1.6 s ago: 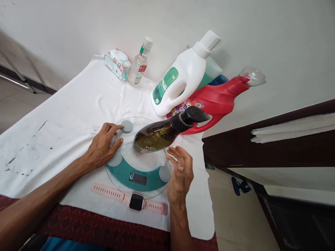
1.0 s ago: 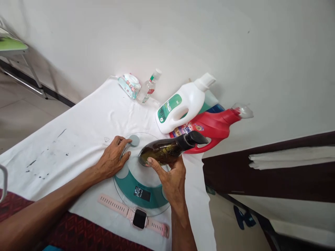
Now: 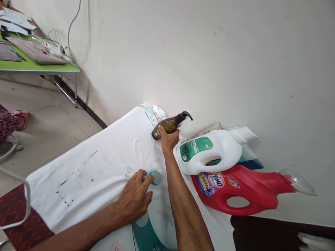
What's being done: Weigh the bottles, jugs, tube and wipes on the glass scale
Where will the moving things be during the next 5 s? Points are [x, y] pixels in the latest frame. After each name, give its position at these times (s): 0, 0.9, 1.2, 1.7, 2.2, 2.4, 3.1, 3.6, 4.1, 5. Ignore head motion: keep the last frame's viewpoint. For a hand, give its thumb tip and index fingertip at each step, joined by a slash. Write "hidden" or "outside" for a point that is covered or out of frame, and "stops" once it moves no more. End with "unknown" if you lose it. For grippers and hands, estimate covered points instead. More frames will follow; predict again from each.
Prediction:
white jug with green label: [209, 151] [209, 151] [209, 151] [209, 151] [214, 153] [227, 159] [237, 238] [233, 230] [237, 226] [237, 226]
right hand: [160, 125]/[170, 126] [221, 192]/[244, 196] [199, 178]/[203, 177] [212, 160]/[228, 168] [221, 148]/[223, 160] [238, 158]/[238, 175] outside outside outside outside

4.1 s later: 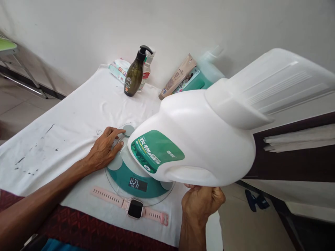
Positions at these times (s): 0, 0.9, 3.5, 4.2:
white jug with green label: [191, 139] [191, 139] [110, 64] [112, 58]
right hand: [202, 172]/[196, 188] [189, 176]/[189, 177] [109, 44]/[117, 61] [222, 120]/[252, 124]

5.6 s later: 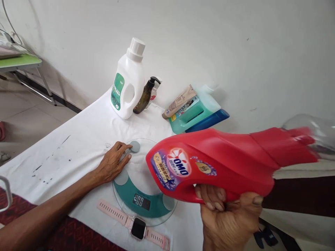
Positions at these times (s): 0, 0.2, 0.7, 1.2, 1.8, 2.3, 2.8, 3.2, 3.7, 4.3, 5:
red OMO detergent jug: [209, 166] [187, 166] [184, 163] [184, 163] [184, 163] [184, 163] [184, 163] [181, 165] [176, 164] [160, 119] [126, 106]
left hand: [130, 154]/[133, 148] [130, 152]/[133, 148] [132, 153]/[134, 147] [132, 155]/[133, 148] [131, 157]/[133, 147] [131, 157]/[133, 147] [132, 157]/[133, 147] [131, 158]/[134, 148] [130, 158]/[133, 147] stops
right hand: [261, 192]/[225, 203] [221, 189]/[200, 203] [227, 199]/[199, 188] [188, 183]/[187, 194] [183, 181]/[185, 193] [179, 180]/[185, 195] [217, 199]/[189, 189] [202, 193]/[190, 202] [208, 184]/[195, 197] [220, 120]/[181, 137] [153, 96]/[142, 115]

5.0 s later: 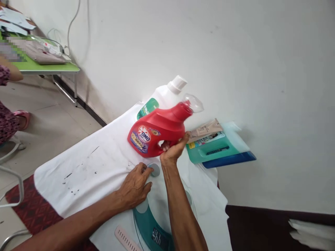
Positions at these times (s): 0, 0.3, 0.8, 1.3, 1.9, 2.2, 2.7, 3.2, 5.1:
translucent green detergent jug: [217, 145] [217, 145] [217, 145] [217, 145] [245, 172] [304, 240] [247, 219] [245, 214] [245, 214]
right hand: [192, 129]/[174, 142] [192, 129]/[172, 138] [221, 166]/[218, 167] [221, 144]/[223, 151] [253, 172]/[252, 190] [318, 250]/outside [273, 249]/outside outside/[238, 241] outside/[233, 233]

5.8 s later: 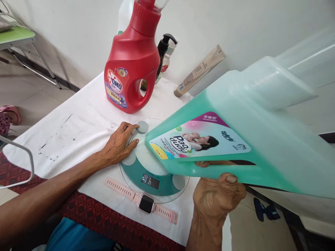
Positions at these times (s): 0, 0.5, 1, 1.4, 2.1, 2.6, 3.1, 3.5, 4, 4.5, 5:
translucent green detergent jug: [230, 136] [224, 135] [194, 46] [93, 60] [77, 69] [77, 66] stops
beige squeeze tube: [200, 70] [200, 70] [200, 70] [200, 70] [200, 70] [200, 70] [216, 75] [234, 80] [201, 143] [208, 150] [208, 150]
right hand: [228, 169]/[211, 172] [240, 154]/[233, 179] unknown

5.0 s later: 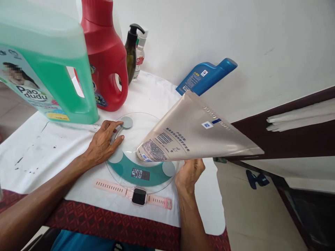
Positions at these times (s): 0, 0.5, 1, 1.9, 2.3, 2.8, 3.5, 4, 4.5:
beige squeeze tube: [188, 134] [188, 134] [188, 134] [184, 137] [207, 95] [143, 59] stops
blue shampoo bottle: [204, 77] [204, 77] [204, 77] [204, 77] [204, 77] [204, 77] [204, 77] [203, 78] [220, 85]
right hand: [193, 150]/[182, 150] [187, 147]/[182, 146] [182, 147]/[181, 145] [141, 155]/[147, 149] [163, 114]/[166, 113] [127, 77]/[133, 81] [201, 83]/[222, 83] [203, 71]/[211, 72] [209, 81]/[221, 80]

